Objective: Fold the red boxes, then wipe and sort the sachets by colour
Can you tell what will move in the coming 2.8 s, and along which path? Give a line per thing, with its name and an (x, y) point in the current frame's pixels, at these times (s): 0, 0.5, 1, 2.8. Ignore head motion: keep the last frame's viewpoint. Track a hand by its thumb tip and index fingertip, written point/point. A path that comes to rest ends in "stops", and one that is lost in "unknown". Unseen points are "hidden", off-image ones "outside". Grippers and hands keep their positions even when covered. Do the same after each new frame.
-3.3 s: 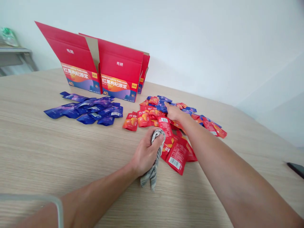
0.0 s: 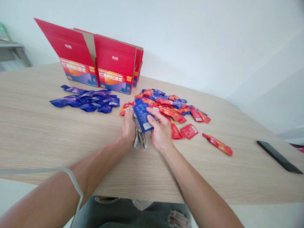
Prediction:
grey striped cloth: (139, 134) (126, 113) (138, 131) (137, 144)
blue sachet: (143, 115) (129, 125) (140, 117) (98, 93)
left hand: (133, 106)/(136, 110) (124, 108)/(126, 112) (132, 107)/(136, 111) (145, 116)/(144, 113)
right hand: (148, 113)/(146, 105) (122, 134)/(124, 116) (144, 117)/(142, 114) (94, 93)/(94, 91)

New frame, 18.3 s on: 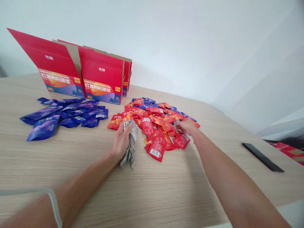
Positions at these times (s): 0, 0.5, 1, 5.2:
grey striped cloth: (131, 144) (130, 144) (130, 143) (113, 127)
blue sachet: hidden (179, 118) (180, 113) (119, 129)
left hand: (135, 122)/(132, 127) (135, 122)/(132, 127) (133, 122)/(131, 126) (115, 122)/(116, 127)
right hand: (174, 119)/(176, 119) (178, 115)/(182, 114) (193, 104)/(193, 101) (109, 145)/(116, 129)

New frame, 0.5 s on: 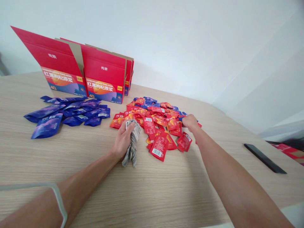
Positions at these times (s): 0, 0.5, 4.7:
grey striped cloth: (133, 143) (133, 142) (115, 126)
blue sachet: (181, 118) (182, 113) (121, 129)
left hand: (137, 122)/(134, 126) (136, 121)/(133, 125) (118, 121)/(119, 126)
right hand: (180, 115)/(184, 113) (196, 104)/(196, 101) (112, 144)/(118, 128)

